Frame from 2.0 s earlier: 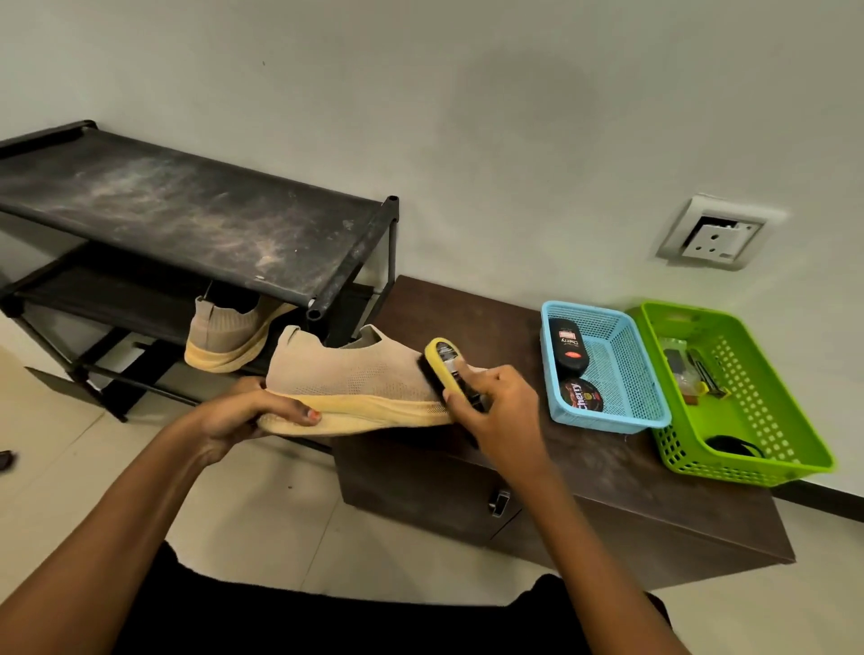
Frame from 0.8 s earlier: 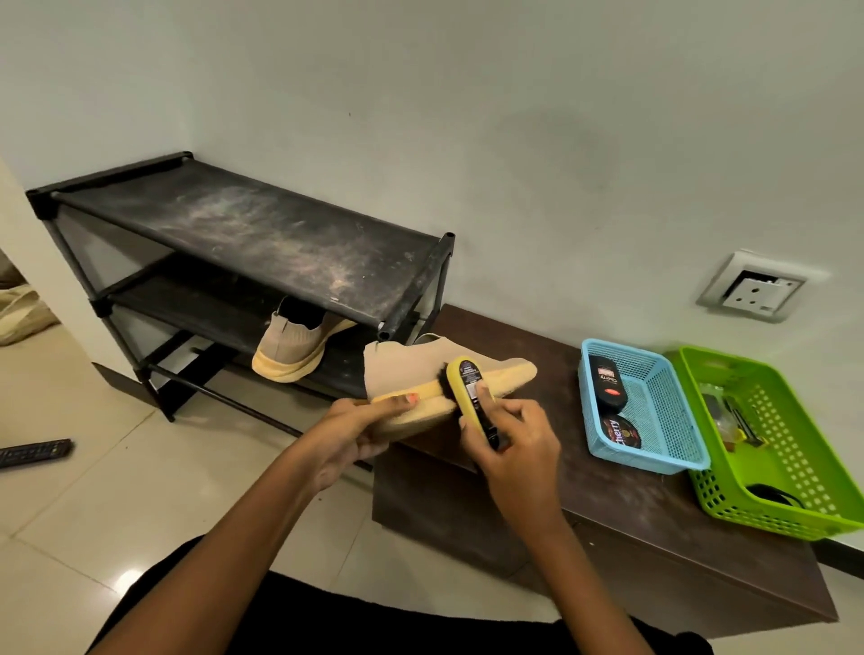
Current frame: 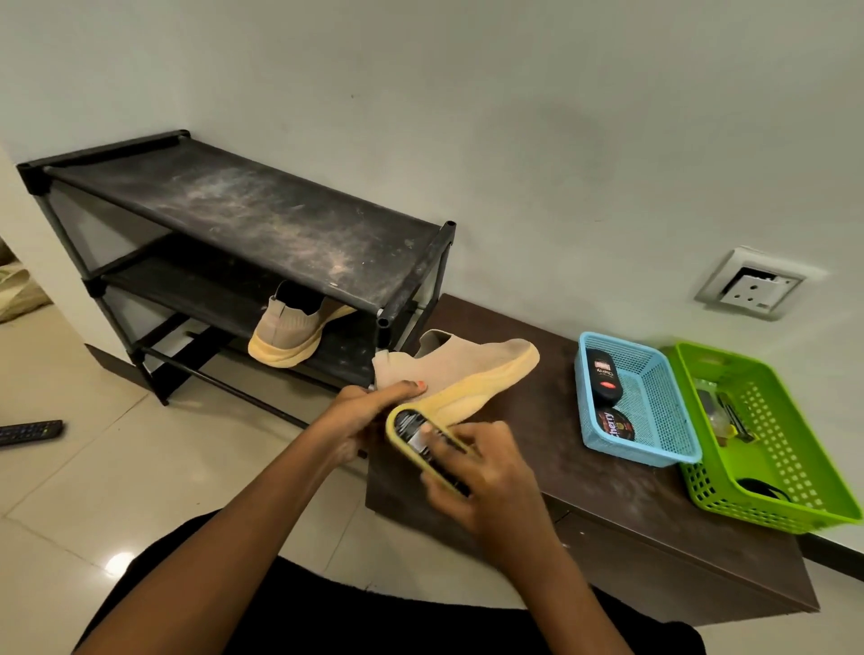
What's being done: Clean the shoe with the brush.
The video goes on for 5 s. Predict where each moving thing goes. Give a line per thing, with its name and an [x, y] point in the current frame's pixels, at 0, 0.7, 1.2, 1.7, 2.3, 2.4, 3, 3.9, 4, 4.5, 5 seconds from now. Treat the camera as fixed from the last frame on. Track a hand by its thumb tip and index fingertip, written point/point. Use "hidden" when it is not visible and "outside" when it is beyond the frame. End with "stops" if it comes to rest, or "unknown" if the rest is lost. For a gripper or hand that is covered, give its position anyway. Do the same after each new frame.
beige slip-on sneaker: [454, 375] [424, 369] [443, 379] [409, 375] [422, 390] [424, 394] [430, 416] [433, 415] [437, 420] [451, 428] [452, 426]
yellow shoe brush with black bristles: [429, 447] [458, 402] [496, 386] [448, 399] [508, 391] [539, 399] [535, 415] [488, 375] [484, 378] [528, 375] [532, 371]
left hand: [425, 389]/[414, 406] [419, 395]/[385, 393] [418, 400]/[398, 399] [402, 399]/[384, 397] [383, 429]/[376, 399] [380, 437]/[373, 401] [372, 450]/[375, 358] [388, 410]/[425, 378] [391, 407]/[433, 381] [390, 407]/[431, 398] [395, 419]/[426, 400]
right hand: [429, 471]/[427, 424] [449, 422]/[458, 386] [490, 400]/[500, 367] [441, 414]/[447, 382] [500, 404]/[515, 378] [535, 399]/[549, 382] [531, 407]/[540, 410] [485, 382]/[491, 353] [479, 391]/[482, 358] [526, 374]/[539, 354] [529, 367]/[532, 359]

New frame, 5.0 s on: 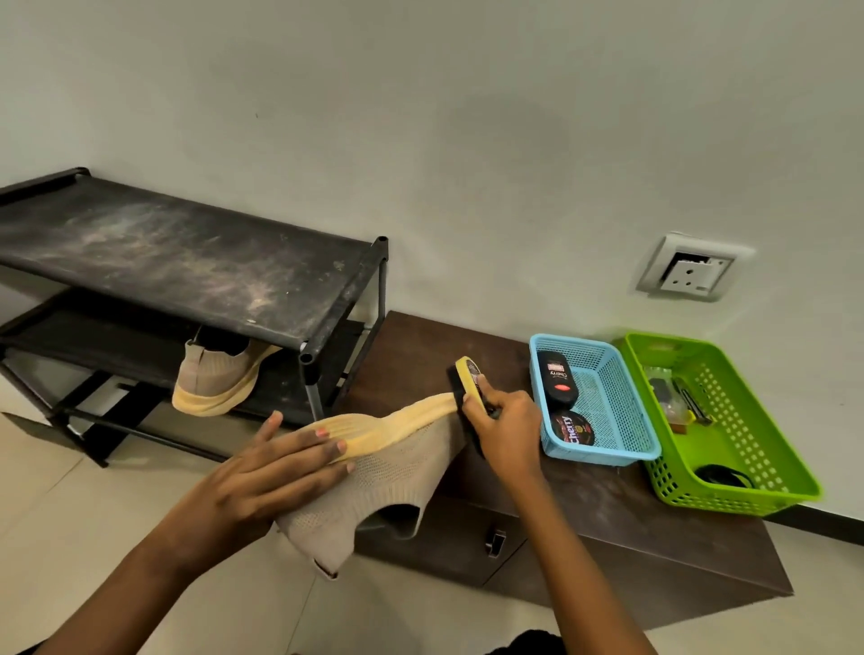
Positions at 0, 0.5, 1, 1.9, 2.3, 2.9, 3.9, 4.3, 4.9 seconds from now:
beige slip-on sneaker: [378, 473] [364, 456] [358, 438] [349, 433] [346, 433] [350, 436] [353, 431] [364, 427] [379, 434]
yellow shoe brush with black bristles: [473, 390] [460, 392] [458, 395] [469, 408] [448, 417] [458, 419] [374, 434] [385, 423] [490, 404]
left hand: [311, 476]/[346, 448] [301, 467]/[326, 429] [308, 462]/[318, 424] [302, 495]/[292, 405] [304, 492]/[292, 404] [307, 489]/[291, 403] [314, 486]/[302, 398] [318, 487]/[310, 394] [330, 487]/[326, 388]
right hand: [468, 388]/[472, 377] [457, 397]/[457, 393] [462, 392]/[459, 399] [462, 402]/[469, 398] [438, 417]/[450, 409] [446, 420]/[459, 409] [367, 441]/[368, 412] [387, 424]/[390, 397] [485, 401]/[496, 380]

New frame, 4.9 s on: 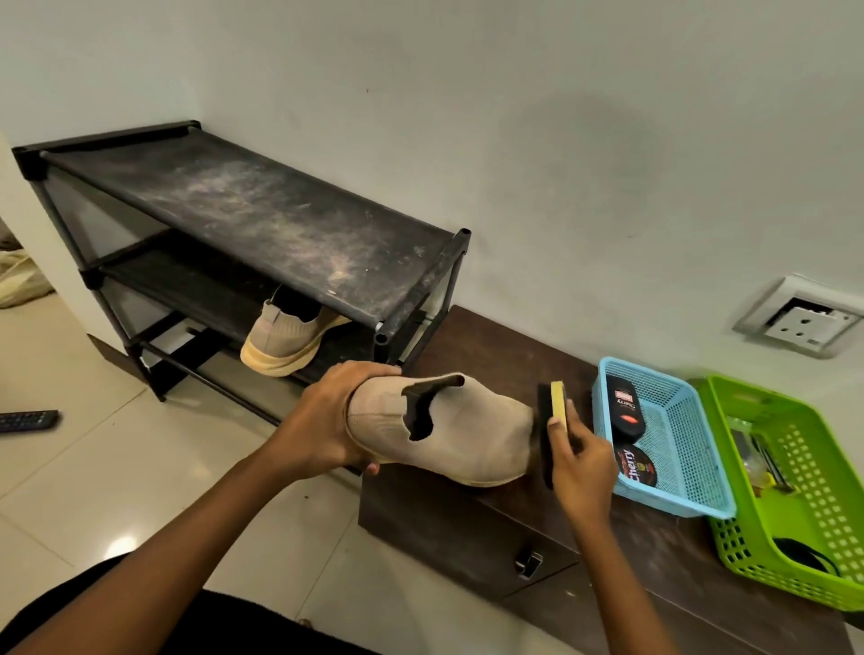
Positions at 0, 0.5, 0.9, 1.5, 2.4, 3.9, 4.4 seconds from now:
beige slip-on sneaker: [443, 429] [442, 435] [447, 427] [437, 414] [451, 392] [457, 406] [460, 416]
yellow shoe brush with black bristles: [555, 421] [537, 413] [528, 416] [480, 417] [496, 424] [498, 397] [538, 424]
left hand: [385, 472]/[398, 373] [394, 456]/[415, 381] [397, 443]/[429, 375] [415, 441]/[441, 323] [468, 438]/[407, 314] [446, 437]/[408, 367] [433, 448]/[401, 359]
right hand: [551, 418]/[564, 398] [536, 409]/[548, 380] [517, 422]/[539, 385] [485, 436]/[495, 383] [489, 452]/[504, 386] [500, 407]/[509, 373] [535, 420]/[542, 403]

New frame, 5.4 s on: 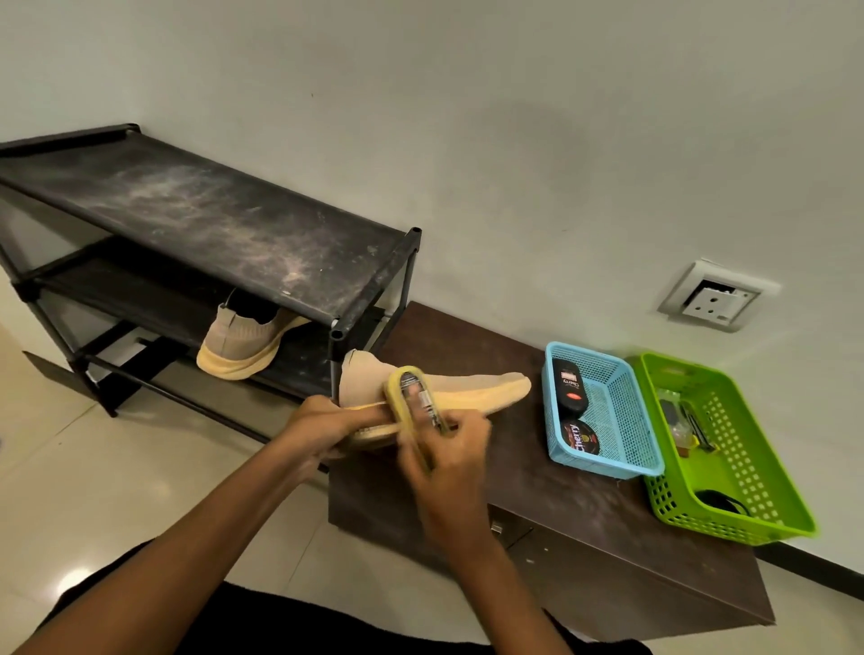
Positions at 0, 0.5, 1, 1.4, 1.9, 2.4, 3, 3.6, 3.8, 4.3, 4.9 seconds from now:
beige slip-on sneaker: [439, 396] [408, 401] [386, 409] [374, 419] [429, 399] [460, 390] [447, 389] [448, 460] [477, 462] [488, 410] [390, 348]
yellow shoe brush with black bristles: [413, 411] [443, 399] [511, 405] [518, 408] [494, 491] [504, 461] [508, 377] [504, 441] [517, 463] [768, 421] [601, 399]
left hand: [399, 413]/[372, 421] [377, 422]/[353, 425] [323, 444]/[318, 422] [306, 442]/[294, 439] [406, 451]/[402, 446] [434, 473]/[419, 443] [401, 444]/[315, 322] [506, 506]/[505, 361] [524, 528]/[517, 404] [503, 472]/[478, 382] [393, 396]/[407, 343]
right hand: [408, 430]/[421, 383] [432, 417]/[441, 378] [511, 402]/[510, 404] [519, 404]/[527, 398] [497, 443]/[465, 449] [484, 421]/[459, 423] [462, 422]/[496, 357] [520, 489]/[493, 379] [534, 495]/[510, 399] [773, 351]/[751, 373] [594, 418]/[588, 344]

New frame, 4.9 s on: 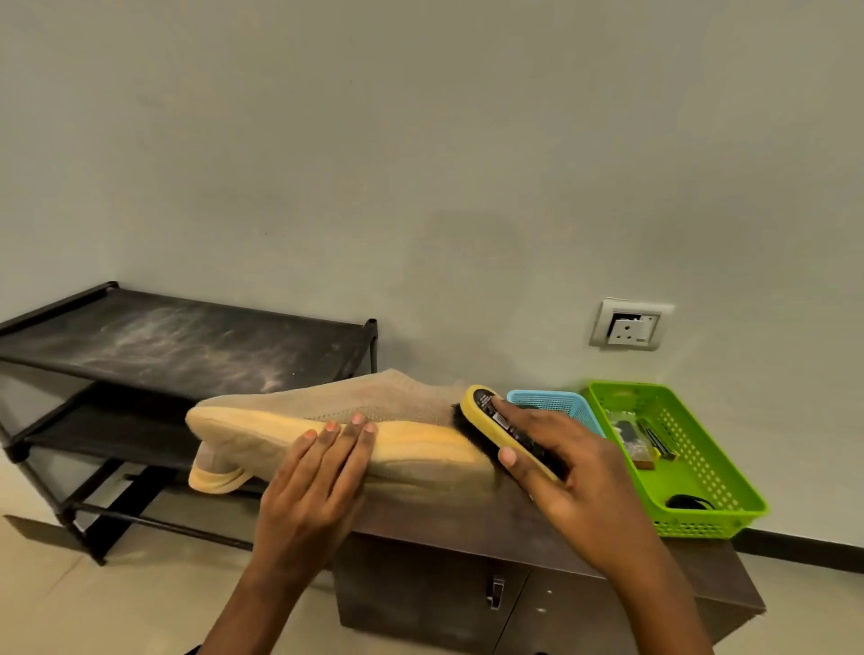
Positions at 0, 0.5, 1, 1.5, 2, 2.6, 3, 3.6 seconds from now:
beige slip-on sneaker: [354, 429] [325, 421] [321, 434] [341, 438] [407, 438] [390, 471] [404, 487] [409, 482]
yellow shoe brush with black bristles: [508, 434] [427, 430] [458, 439] [500, 449] [408, 465] [438, 412] [473, 388] [490, 400]
left hand: [365, 470]/[365, 423] [341, 459]/[357, 417] [343, 463]/[362, 426] [354, 472]/[332, 419] [405, 509]/[396, 452] [386, 509]/[386, 446] [385, 539]/[393, 465] [390, 533]/[399, 462]
right hand: [503, 449]/[494, 394] [412, 444]/[413, 417] [444, 440]/[448, 406] [491, 446]/[494, 424] [404, 486]/[394, 441] [436, 433]/[431, 393] [466, 403]/[478, 356] [483, 409]/[489, 368]

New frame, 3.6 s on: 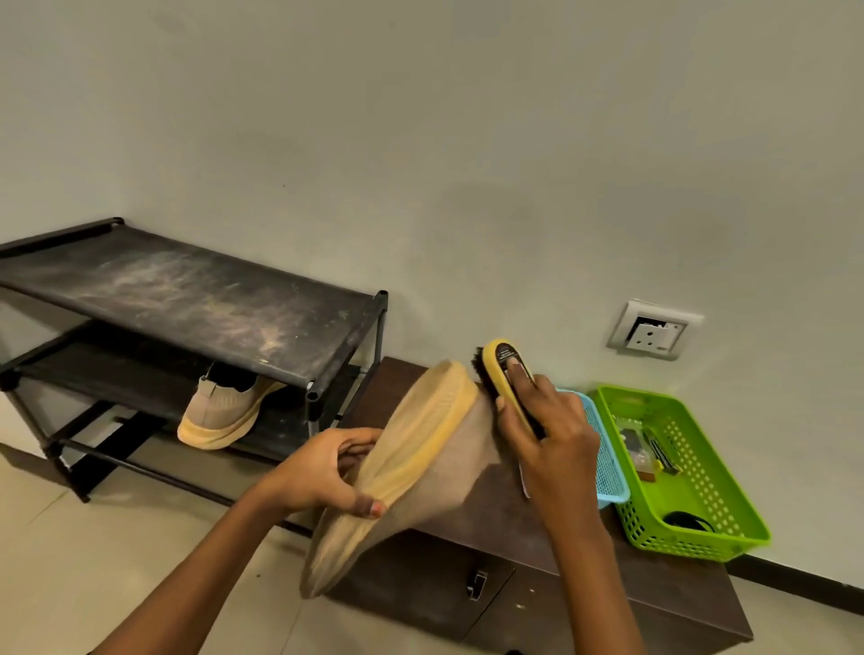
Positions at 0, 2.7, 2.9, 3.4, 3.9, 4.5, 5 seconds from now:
beige slip-on sneaker: [408, 466] [388, 387] [425, 324] [213, 431] [195, 508] [202, 474] [202, 470]
yellow shoe brush with black bristles: [510, 392] [580, 460] stops
beige slip-on sneaker: [223, 408] [223, 408] [223, 408] [223, 408] [223, 408] [233, 392] [178, 415]
left hand: [382, 518]/[398, 444] [411, 433]/[451, 505] [357, 419]/[397, 465] [25, 442]/[32, 427] [82, 465]/[94, 463] [211, 410]/[211, 369] [120, 420]/[108, 406]
right hand: [499, 401]/[510, 357] [489, 318]/[471, 322] [512, 286]/[483, 282] [294, 374]/[299, 418] [258, 470]/[246, 503] [262, 447]/[242, 467] [258, 440]/[241, 461]

